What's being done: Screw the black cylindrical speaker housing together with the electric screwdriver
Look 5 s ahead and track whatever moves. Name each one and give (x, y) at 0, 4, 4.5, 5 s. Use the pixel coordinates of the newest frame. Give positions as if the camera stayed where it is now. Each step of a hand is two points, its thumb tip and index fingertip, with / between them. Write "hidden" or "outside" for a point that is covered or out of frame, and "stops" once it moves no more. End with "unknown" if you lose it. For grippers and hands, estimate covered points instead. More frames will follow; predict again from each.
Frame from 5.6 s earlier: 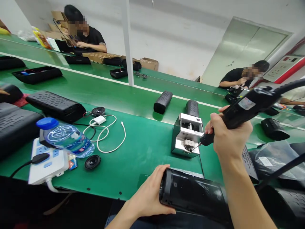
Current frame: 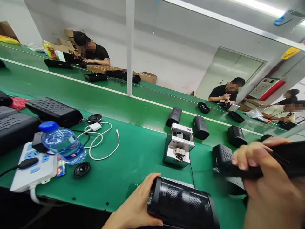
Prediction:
black electric screwdriver: (279, 161) hidden hidden (213, 191)
black cylindrical speaker housing: (183, 204) (185, 214) (172, 185) hidden
left hand: outside/(159, 176) outside/(164, 175) (167, 220)/(167, 173) unknown

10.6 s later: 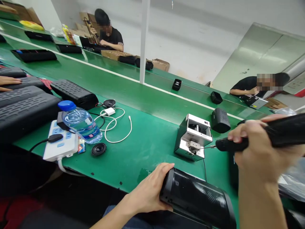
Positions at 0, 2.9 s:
black electric screwdriver: (276, 134) (270, 135)
right hand: (250, 125)/(267, 125) (242, 125)/(258, 125)

